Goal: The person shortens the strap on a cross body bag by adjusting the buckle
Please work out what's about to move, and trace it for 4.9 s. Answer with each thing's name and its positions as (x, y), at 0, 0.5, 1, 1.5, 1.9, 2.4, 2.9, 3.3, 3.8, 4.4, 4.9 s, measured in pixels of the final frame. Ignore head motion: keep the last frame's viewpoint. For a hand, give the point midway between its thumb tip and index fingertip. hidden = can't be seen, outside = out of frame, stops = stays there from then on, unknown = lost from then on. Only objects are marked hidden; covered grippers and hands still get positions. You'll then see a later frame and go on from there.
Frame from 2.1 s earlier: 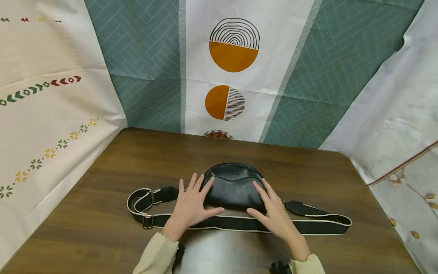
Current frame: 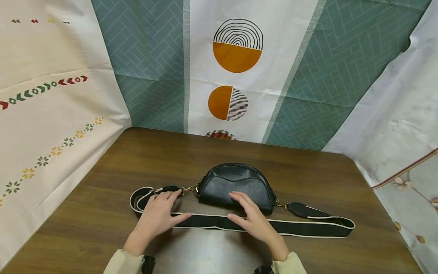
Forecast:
black crossbody bag strap with buckle: (198, 221) (198, 221) (198, 221) (198, 221) (198, 221) (152, 220) (152, 221) (154, 220) (157, 215) (168, 209) (176, 208)
left hand: (183, 203) (175, 204) (164, 207) (154, 209) (151, 212) (150, 217) (149, 217) (152, 215) (158, 210) (168, 203) (177, 201)
right hand: (226, 205) (220, 209) (220, 209) (220, 210) (220, 211) (220, 212) (221, 212) (221, 212) (220, 213) (219, 214) (213, 211)

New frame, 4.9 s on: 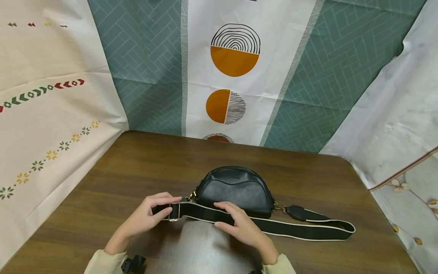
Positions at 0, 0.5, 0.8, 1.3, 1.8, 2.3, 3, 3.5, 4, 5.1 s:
black crossbody bag strap with buckle: (174, 212) (182, 210) (186, 209) (189, 213) (192, 210) (195, 212) (196, 208) (199, 208) (201, 205) (197, 207)
left hand: (175, 205) (179, 205) (183, 207) (187, 209) (189, 209) (194, 211) (196, 218) (199, 218) (200, 216) (196, 217)
right hand: (212, 214) (204, 213) (198, 214) (194, 216) (193, 215) (201, 220) (202, 213) (201, 213) (201, 211) (203, 215)

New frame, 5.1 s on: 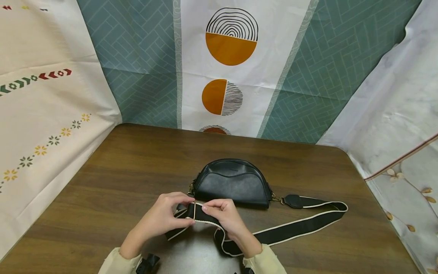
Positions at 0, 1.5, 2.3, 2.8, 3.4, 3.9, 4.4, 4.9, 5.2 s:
left hand: (194, 212) (196, 213) (196, 214) (200, 217) (199, 216) (197, 216) (200, 216) stops

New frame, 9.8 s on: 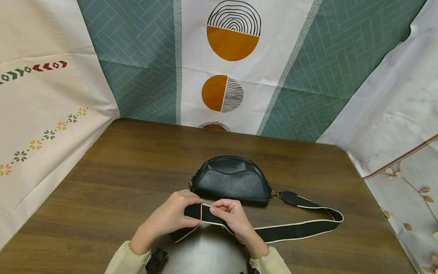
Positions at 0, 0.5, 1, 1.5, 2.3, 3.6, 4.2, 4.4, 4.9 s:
black crossbody bag strap with buckle: (199, 212) (201, 213) (203, 214) (201, 213) (205, 215) (207, 215) (206, 214) (207, 215) (211, 214)
left hand: (201, 214) (203, 215) (205, 217) (202, 214) (207, 218) (211, 216) (208, 216) (210, 217) (214, 216)

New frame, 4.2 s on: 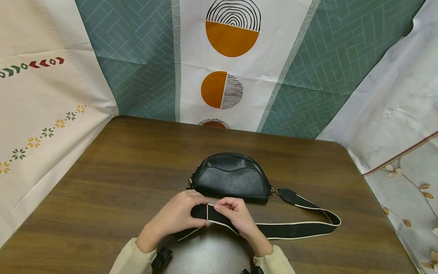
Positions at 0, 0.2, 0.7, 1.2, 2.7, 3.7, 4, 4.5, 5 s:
black crossbody bag strap with buckle: (205, 212) (207, 212) (210, 212) (211, 210) (219, 207) (222, 206) (222, 206) (224, 204) (225, 203)
left hand: (208, 214) (209, 214) (213, 213) (211, 209) (209, 203) (197, 204) (194, 205) (191, 210) (194, 220)
right hand: (212, 208) (211, 208) (212, 207) (210, 212) (215, 210) (216, 208) (219, 207) (222, 206) (225, 204)

